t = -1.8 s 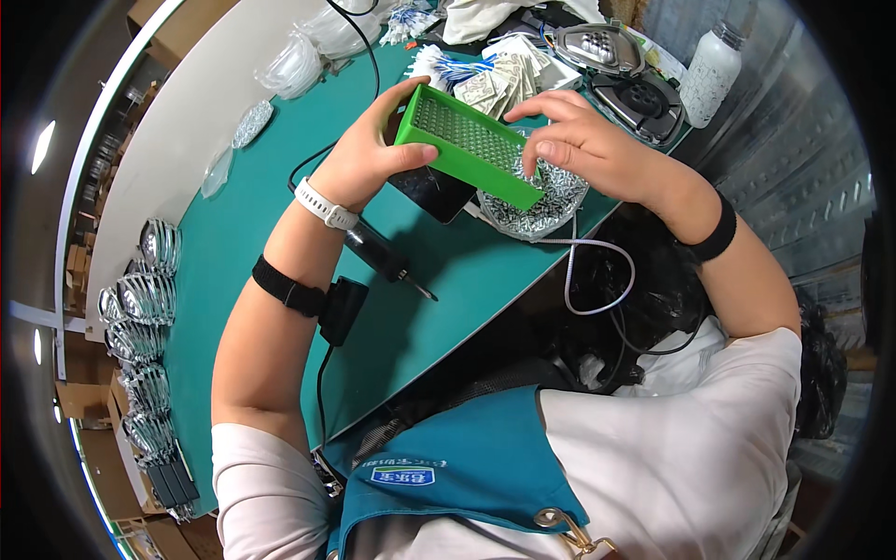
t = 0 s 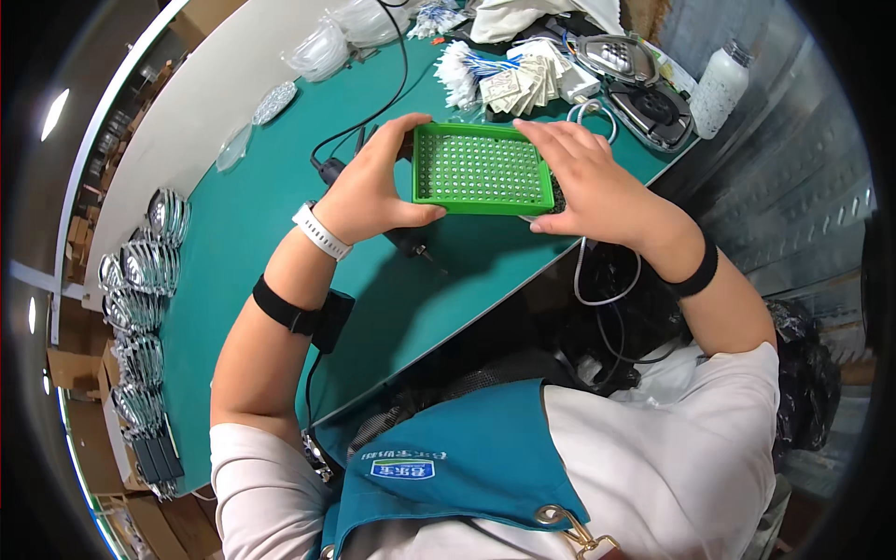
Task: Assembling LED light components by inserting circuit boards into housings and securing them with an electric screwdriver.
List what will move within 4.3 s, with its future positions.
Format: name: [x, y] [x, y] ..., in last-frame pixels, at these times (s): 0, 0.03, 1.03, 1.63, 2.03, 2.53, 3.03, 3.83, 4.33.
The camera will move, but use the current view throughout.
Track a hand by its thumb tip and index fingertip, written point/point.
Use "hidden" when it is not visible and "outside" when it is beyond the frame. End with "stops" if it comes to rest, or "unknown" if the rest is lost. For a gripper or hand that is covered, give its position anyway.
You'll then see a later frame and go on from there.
green perforated screw tray: [482, 169] [480, 170] [347, 357] [328, 376] [339, 374] stops
left hand: [435, 211]/[428, 117] [434, 215]/[426, 121] [333, 385]/[302, 334] [326, 401]/[294, 371] [329, 398]/[297, 373] stops
right hand: [540, 219]/[523, 125] [538, 215]/[523, 121] [410, 371]/[365, 318] [339, 347]/[305, 347] [339, 359]/[306, 366] [315, 360]/[303, 362] [314, 357]/[302, 362] [319, 360]/[303, 360] [323, 362]/[304, 362]

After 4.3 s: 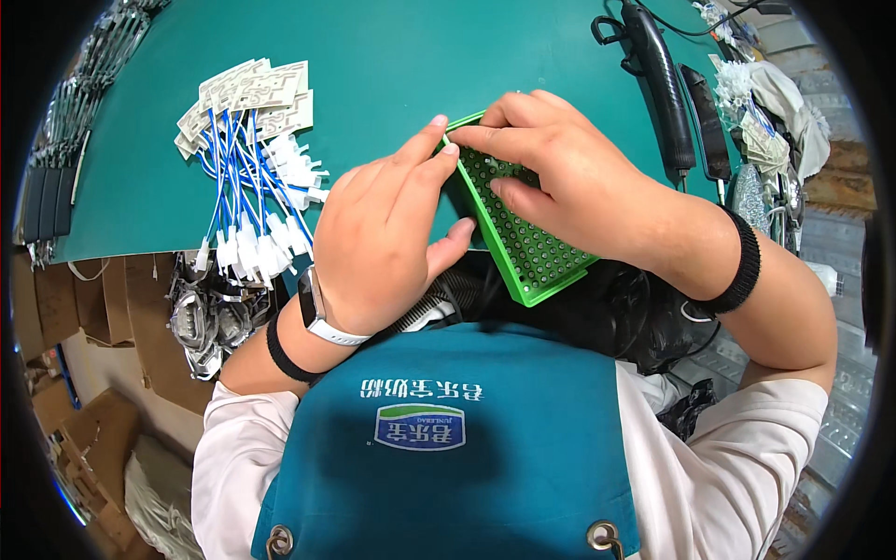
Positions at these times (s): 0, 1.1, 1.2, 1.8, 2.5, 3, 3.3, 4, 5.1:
green perforated screw tray: [524, 207] [526, 212] [526, 211] [525, 209] [529, 195] [511, 194] [486, 195] [488, 190] [486, 204]
right hand: [506, 167]/[468, 140] [475, 146]/[471, 139] [473, 147]/[476, 140] [492, 153]/[498, 142] [706, 91]/[696, 70] [535, 78]/[536, 68] [527, 89]/[530, 80] [572, 221]/[569, 209] [556, 146]/[545, 135]

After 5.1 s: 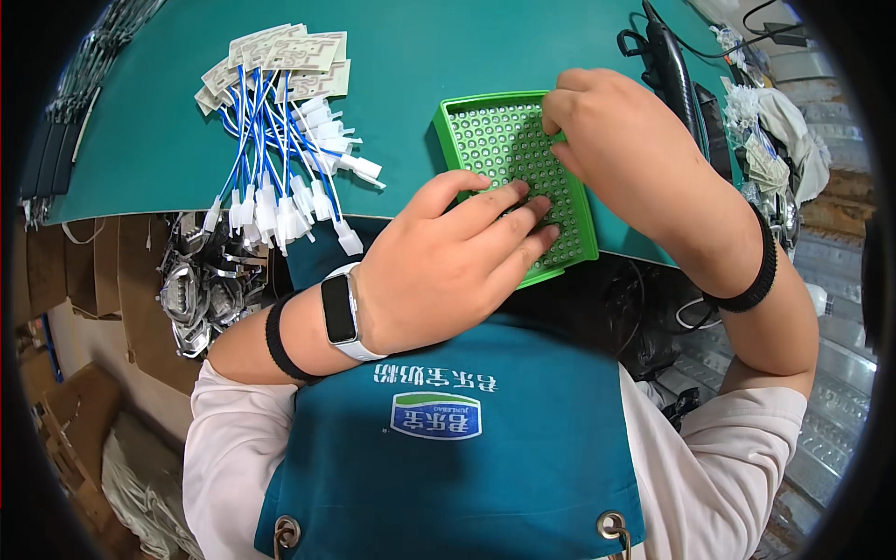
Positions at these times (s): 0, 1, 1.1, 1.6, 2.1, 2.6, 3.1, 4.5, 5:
green perforated screw tray: [515, 189] [534, 188] [535, 188] [539, 190] [537, 189] [479, 154] [567, 173] [577, 164] [571, 163]
left hand: [511, 252]/[544, 228] [553, 259]/[560, 237] [552, 259]/[558, 237] [549, 264]/[564, 232] [547, 261]/[565, 230] [429, 243]/[514, 174] [526, 243]/[592, 228] [529, 249]/[557, 170] [521, 248]/[554, 171]
right hand: [583, 144]/[573, 131] [597, 178]/[567, 133] [596, 181]/[564, 135] [587, 135]/[583, 128] [578, 131]/[581, 127] [776, 181]/[780, 159] [752, 228]/[757, 213] [585, 229]/[587, 217] [569, 232]/[569, 217]

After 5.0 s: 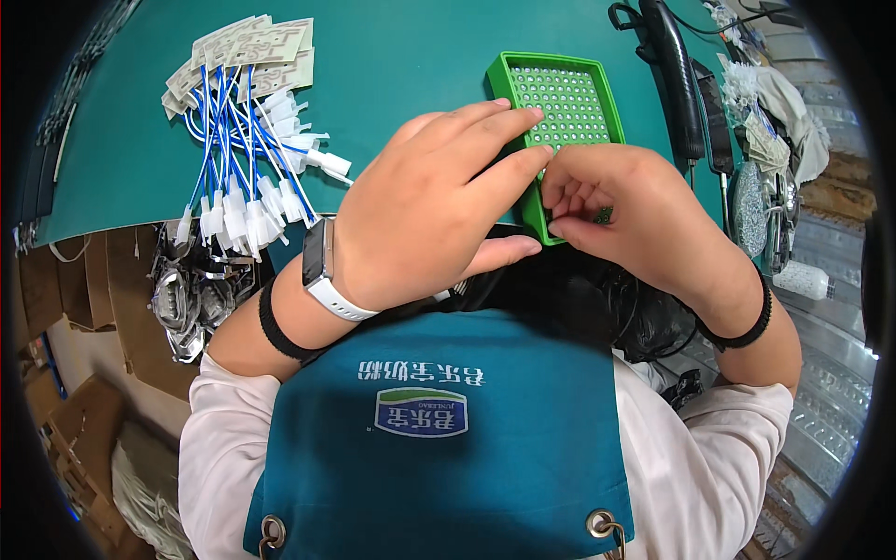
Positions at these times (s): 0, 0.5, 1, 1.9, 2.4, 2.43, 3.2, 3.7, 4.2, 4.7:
green perforated screw tray: [563, 144] [570, 147] [628, 125] [623, 144] stops
left hand: [511, 238]/[544, 153] [513, 249]/[549, 181] unknown
right hand: [563, 219]/[563, 203] [640, 235]/[652, 190] [625, 203]/[641, 191] [661, 230]/[679, 213] [724, 248]/[740, 237] [723, 247]/[739, 237] [742, 239]/[741, 233] [761, 231]/[764, 228] [733, 243]/[743, 229] [739, 241]/[742, 231]

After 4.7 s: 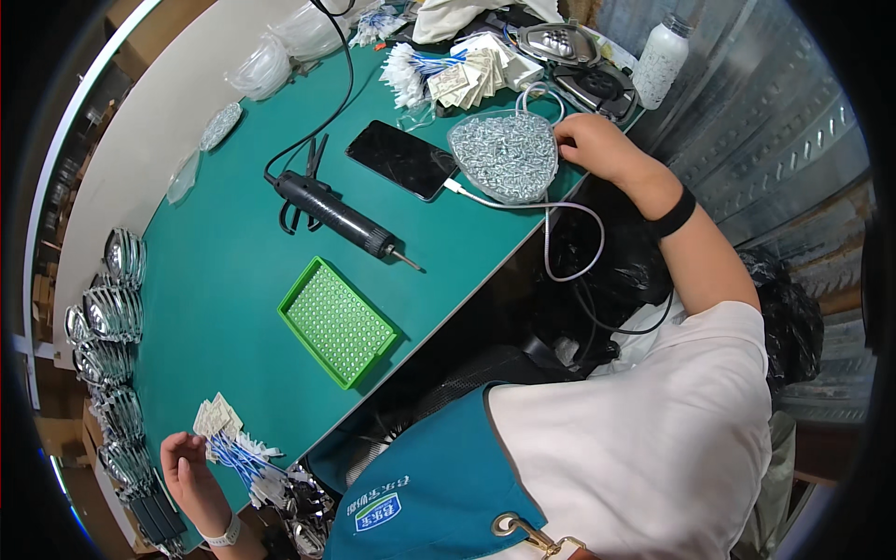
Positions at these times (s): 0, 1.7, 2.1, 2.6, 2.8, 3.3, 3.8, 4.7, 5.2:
stack of chrome lamp housings: [102, 311] [96, 327] [101, 317] [114, 308] [109, 322] [138, 291] [187, 327] [202, 295] [171, 325]
stack of chrome lamp housings: [129, 314] [132, 314] [139, 310] [147, 308] [140, 327] [198, 283] [265, 340] [265, 349] [265, 349]
left hand: [183, 457]/[183, 435] [111, 352]/[127, 344] [138, 319]/[130, 342] [145, 325]/[130, 341] [138, 343]/[129, 348] [196, 317]/[174, 323] [295, 356]/[255, 371] [190, 319]/[192, 313] [157, 370]/[148, 360]
right hand: [565, 151]/[557, 141] [481, 254]/[474, 237] [455, 265]/[462, 243] [453, 279]/[444, 266] [451, 273]/[441, 262] [445, 255]/[434, 241] [201, 334]/[219, 255] [222, 288]/[238, 246] [209, 324]/[210, 286]

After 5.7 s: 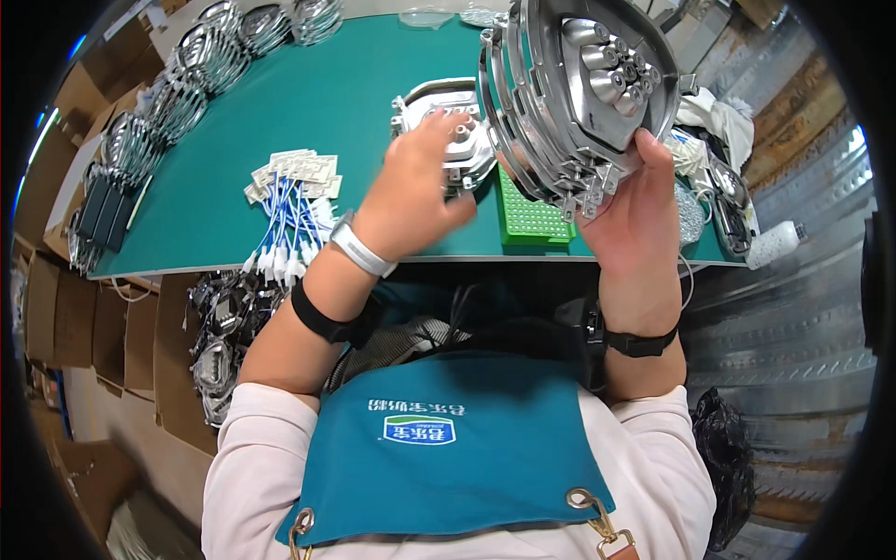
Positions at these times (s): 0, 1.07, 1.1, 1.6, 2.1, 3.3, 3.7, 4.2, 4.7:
stack of chrome lamp housings: [585, 98] [486, 182] [483, 182] [473, 185] [481, 182] [403, 188] [399, 192] [415, 195] [414, 195]
stack of chrome lamp housings: [448, 133] [432, 92] stops
black electric screwdriver: hidden hidden hidden hidden hidden [571, 140] [626, 113] [678, 185] [623, 170]
left hand: [471, 195]/[473, 124] [467, 229]/[410, 101] [465, 228]/[408, 101] [370, 173]/[411, 122] [369, 154]/[415, 130] [361, 170]/[389, 169] [361, 171]/[387, 172] [376, 186]/[386, 176] [391, 297]/[431, 219]
right hand: [642, 130]/[602, 99] [600, 193]/[494, 170] [602, 195]/[492, 170] [581, 187]/[481, 168] [557, 192]/[489, 173] [556, 141]/[573, 122] [619, 86]/[609, 86] [707, 172]/[682, 129] [642, 161]/[613, 110]

